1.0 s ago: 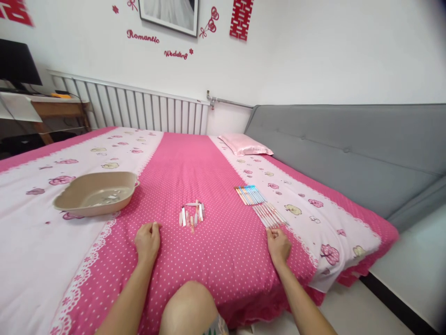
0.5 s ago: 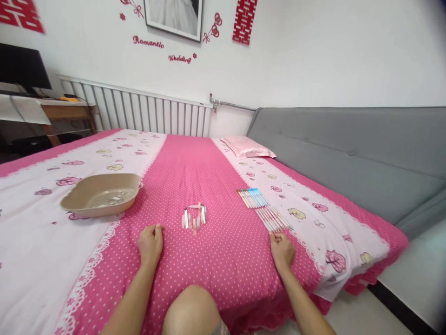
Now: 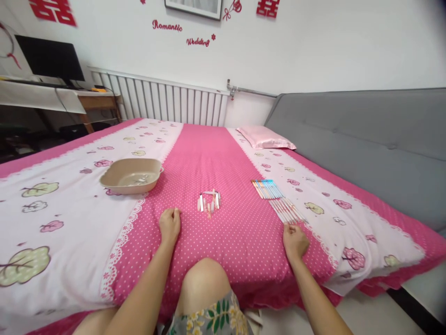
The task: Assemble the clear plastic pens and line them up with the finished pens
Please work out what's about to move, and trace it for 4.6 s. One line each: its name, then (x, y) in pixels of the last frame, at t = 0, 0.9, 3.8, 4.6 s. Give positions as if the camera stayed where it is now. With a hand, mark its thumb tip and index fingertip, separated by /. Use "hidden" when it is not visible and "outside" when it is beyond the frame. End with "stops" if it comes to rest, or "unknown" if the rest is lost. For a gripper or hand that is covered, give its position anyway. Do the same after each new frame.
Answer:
left hand: (177, 208)/(181, 214) (180, 232)/(180, 234) unknown
right hand: (287, 224)/(287, 227) (287, 224)/(285, 226) (212, 192)/(212, 190) (204, 201)/(203, 196)

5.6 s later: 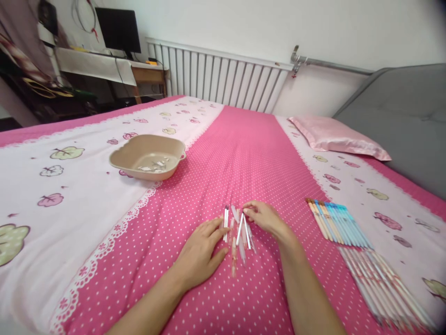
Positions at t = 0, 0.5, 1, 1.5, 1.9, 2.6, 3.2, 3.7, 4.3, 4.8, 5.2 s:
translucent pen grip section: (236, 214) (236, 210) (234, 200) (220, 220) (215, 216) (215, 217) (209, 216) (209, 216) (211, 219) (213, 219) (209, 215)
white pen refill: (247, 233) (247, 233) (247, 233) (247, 233) (247, 233) (256, 233) (227, 219) (225, 219) (223, 220) (214, 228) (213, 212)
left hand: (224, 246)/(230, 228) (224, 243)/(229, 227) (220, 235)/(222, 213) (214, 228)/(218, 220) (212, 225)/(215, 217) (212, 225)/(214, 218) (202, 222)/(204, 216) (203, 223)/(205, 217) (207, 224)/(208, 218) (210, 226)/(212, 219) (206, 223)/(207, 219)
right hand: (244, 208)/(241, 208) (236, 213)/(234, 202) (234, 202)/(235, 190) (230, 209)/(227, 202) (242, 220)/(255, 230) (251, 214)/(252, 225) (233, 208)/(227, 207) (231, 209)/(225, 209) (240, 209)/(226, 204) (231, 223)/(215, 192) (245, 204)/(242, 186)

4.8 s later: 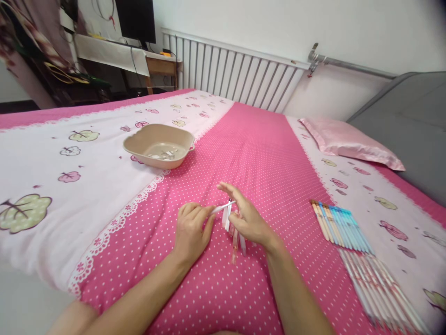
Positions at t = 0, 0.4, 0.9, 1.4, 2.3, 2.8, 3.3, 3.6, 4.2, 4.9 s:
translucent pen grip section: (217, 209) (213, 205) (211, 202) (211, 203) (211, 204) (211, 203) (215, 206) (216, 208) stops
white pen refill: (224, 207) (221, 195) (216, 192) (216, 193) (217, 194) (217, 193) (224, 198) (226, 201) (226, 203) hidden
pale pink patterned pen barrel: (235, 218) (235, 218) (235, 218) (235, 218) (233, 218) (233, 209) (251, 187) (252, 184) (243, 189) (241, 191)
right hand: (234, 214)/(221, 183) (249, 197)/(247, 180) (242, 228)/(246, 217) unknown

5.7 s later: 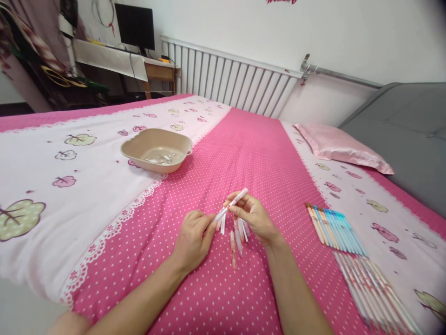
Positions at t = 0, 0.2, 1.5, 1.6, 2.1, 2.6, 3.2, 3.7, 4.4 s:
right hand: (229, 208)/(228, 199) (228, 207)/(229, 203) (227, 207)/(230, 202) (227, 208)/(231, 203) (232, 207)/(231, 186) (227, 210)/(228, 194) (227, 210)/(227, 195) (230, 207)/(232, 184) (233, 204)/(235, 195)

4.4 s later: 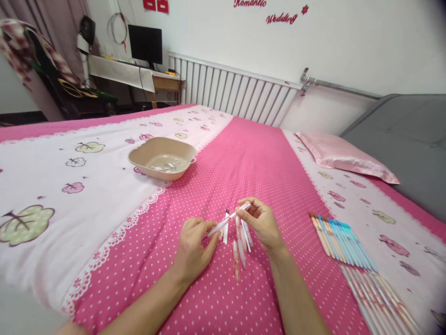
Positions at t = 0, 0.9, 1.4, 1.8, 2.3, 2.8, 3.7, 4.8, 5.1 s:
translucent pen grip section: (215, 229) (218, 228) (221, 226) (220, 226) (215, 227) (219, 224) (218, 225) (332, 289) outside
pale pink patterned pen barrel: (239, 210) (239, 210) (235, 206) (233, 205) (229, 206) (238, 202) (236, 203) (325, 258) (348, 294)
left hand: (217, 232)/(217, 229) (219, 232)/(219, 232) (220, 233)/(222, 236) (220, 233)/(222, 232) (217, 231)/(214, 233) (216, 229)/(221, 237) (218, 231)/(219, 230) (192, 261)/(190, 241) (195, 260)/(191, 238)
right hand: (237, 212)/(239, 204) (236, 214)/(235, 199) (229, 218)/(225, 209) (225, 218)/(221, 211) (219, 217)/(218, 212) (230, 211)/(226, 203) (225, 212)/(227, 209) (329, 288)/(327, 292) outside

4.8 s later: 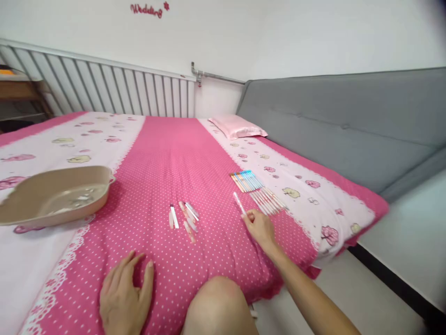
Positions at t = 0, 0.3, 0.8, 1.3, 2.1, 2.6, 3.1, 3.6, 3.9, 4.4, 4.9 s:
translucent pen grip section: (245, 214) (263, 224) (265, 226) (263, 214) stops
pale pink patterned pen barrel: (238, 201) (252, 211) (252, 211) (254, 203) stops
left hand: (150, 266)/(142, 256) (152, 264)/(143, 253) (151, 264)/(144, 254) (151, 265)/(142, 255) (151, 265)/(143, 255) (151, 265)/(143, 255) (151, 265)/(143, 255) (152, 266)/(143, 255) (154, 268)/(144, 255) (203, 321)/(200, 282) outside/(249, 307)
right hand: (243, 214)/(244, 218) (261, 225)/(264, 223) (269, 228)/(269, 232) (268, 219)/(268, 224) (267, 218)/(267, 223) (269, 216)/(270, 225) stops

